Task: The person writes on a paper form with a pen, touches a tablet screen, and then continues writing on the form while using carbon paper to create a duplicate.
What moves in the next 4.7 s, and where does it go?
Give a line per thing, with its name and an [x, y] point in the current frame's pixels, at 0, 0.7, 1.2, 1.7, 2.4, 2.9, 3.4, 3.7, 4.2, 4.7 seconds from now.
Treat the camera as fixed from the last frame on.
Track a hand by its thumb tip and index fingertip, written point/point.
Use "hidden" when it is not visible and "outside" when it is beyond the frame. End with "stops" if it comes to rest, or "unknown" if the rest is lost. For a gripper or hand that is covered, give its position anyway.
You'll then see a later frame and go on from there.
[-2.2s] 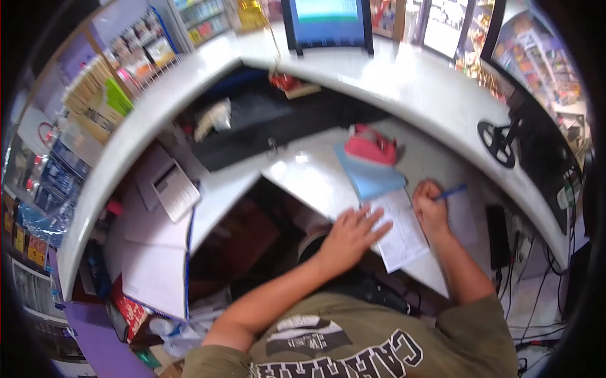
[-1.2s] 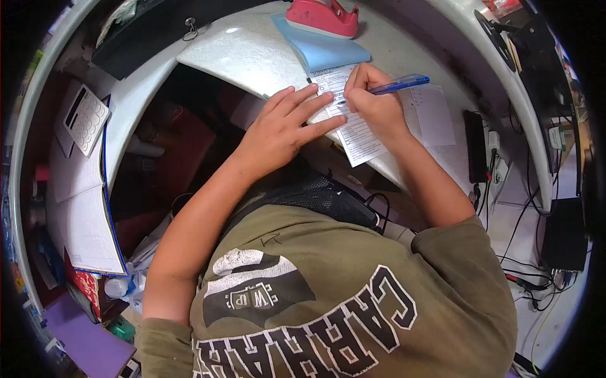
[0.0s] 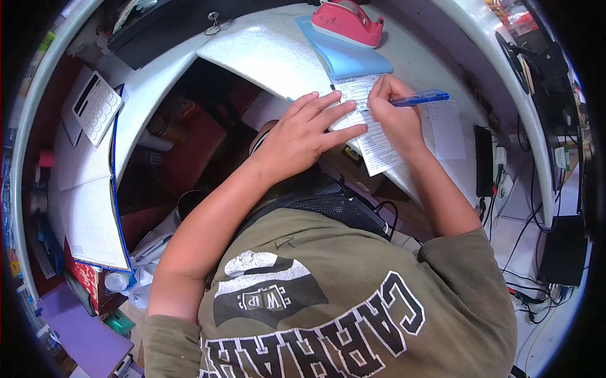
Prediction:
blue ballpoint pen: [407, 101] [428, 98] [426, 100] [434, 100] [426, 97] [427, 97] [432, 98] [432, 96] [433, 97] [438, 97]
left hand: [324, 135]/[363, 128] [319, 135]/[365, 127] [324, 135]/[365, 127] [326, 131]/[364, 120] [332, 131]/[364, 119] [338, 130]/[374, 115] stops
right hand: [371, 99]/[378, 105] [393, 97]/[403, 100] [391, 98]/[400, 102] [398, 95]/[405, 101] [388, 94]/[397, 100] [391, 93]/[399, 99] [399, 94]/[408, 101] [398, 92]/[407, 100] [400, 94]/[407, 101] [403, 93]/[409, 101]

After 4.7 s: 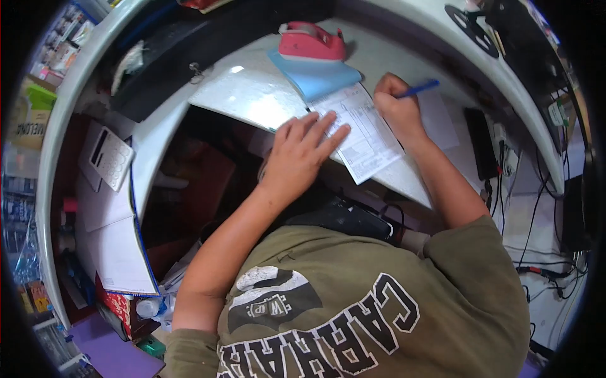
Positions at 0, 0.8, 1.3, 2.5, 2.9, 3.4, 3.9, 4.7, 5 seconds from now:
blue ballpoint pen: [411, 92] [380, 103] [382, 105] [377, 108] [374, 108] [375, 108] [376, 108] [397, 99] [405, 97]
left hand: [321, 151]/[347, 128] [318, 165]/[330, 138] [311, 153]/[327, 136] [311, 149]/[324, 136] [310, 149]/[325, 135] [312, 150]/[326, 136] stops
right hand: [377, 98]/[384, 103] [345, 118]/[354, 114] [344, 113]/[353, 115] [340, 117]/[351, 118] [340, 117]/[352, 118] [343, 114]/[353, 118] [342, 115]/[353, 117] [366, 107]/[376, 110] [371, 103]/[380, 108]

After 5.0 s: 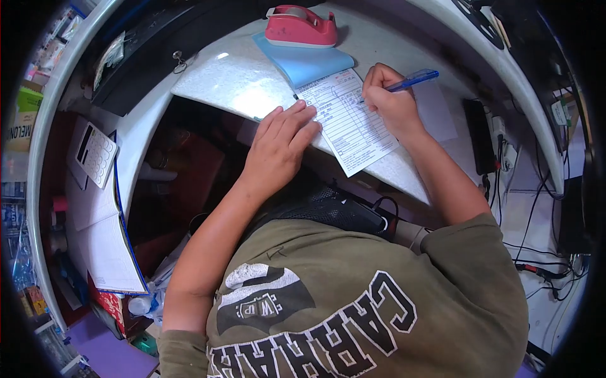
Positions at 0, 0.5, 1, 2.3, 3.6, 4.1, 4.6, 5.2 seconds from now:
blue ballpoint pen: [401, 85] [398, 85] [397, 83] [428, 77] [374, 98] [370, 98] [373, 99] [378, 97]
right hand: [364, 90]/[374, 96] [362, 91]/[372, 95] [360, 89]/[371, 95] [385, 82]/[395, 84] [336, 109]/[346, 110] [332, 111]/[341, 111] [334, 107]/[345, 109] [342, 106]/[350, 110]

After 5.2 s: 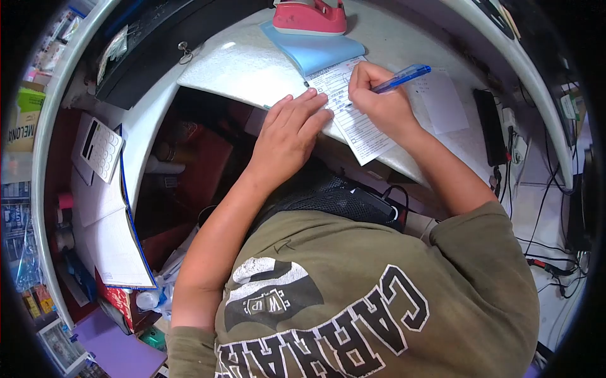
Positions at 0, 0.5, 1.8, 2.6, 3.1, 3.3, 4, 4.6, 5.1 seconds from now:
blue ballpoint pen: [390, 84] [385, 85] [396, 82] [390, 81] [392, 80] [392, 81] [400, 78] [418, 78] [416, 77]
right hand: [354, 93]/[362, 97] [350, 90]/[363, 96] [355, 85]/[365, 89] [356, 86]/[365, 88] [358, 86]/[366, 89] [358, 85]/[366, 87] [363, 80]/[372, 86] [383, 82]/[393, 88] [378, 80]/[388, 86]

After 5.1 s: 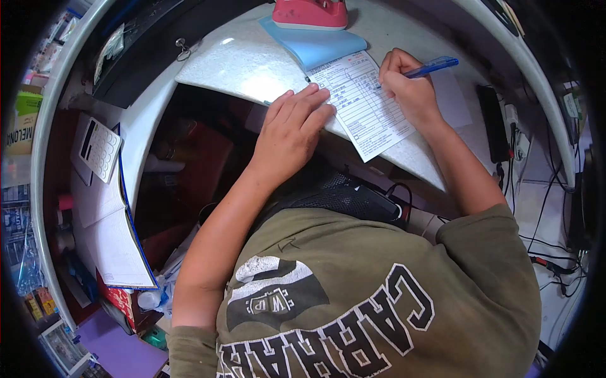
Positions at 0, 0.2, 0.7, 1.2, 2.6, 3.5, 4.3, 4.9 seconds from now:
blue ballpoint pen: [419, 72] [417, 71] [419, 71] [425, 71] [424, 68] [418, 62] [397, 80] [393, 90]
right hand: [381, 75]/[392, 81] [379, 76]/[389, 83] [379, 75]/[390, 82] [387, 72]/[395, 79] [389, 73]/[396, 75] [384, 71]/[390, 70] [358, 90]/[369, 92] [355, 101]/[367, 100]

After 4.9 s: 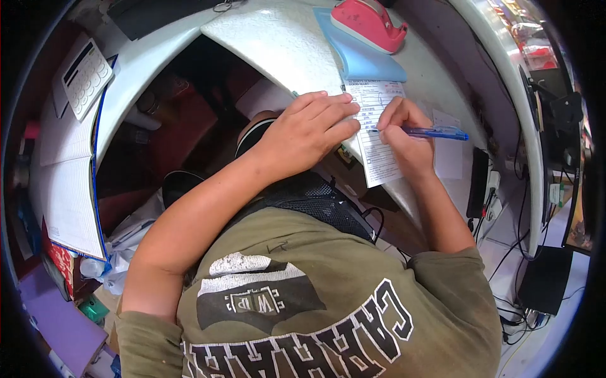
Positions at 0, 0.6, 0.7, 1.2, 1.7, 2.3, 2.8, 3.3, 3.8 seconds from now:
right hand: [383, 128]/[394, 132] [381, 124]/[394, 130] [382, 124]/[395, 131] [385, 124]/[394, 131] [387, 123]/[395, 129] [390, 122]/[401, 128] stops

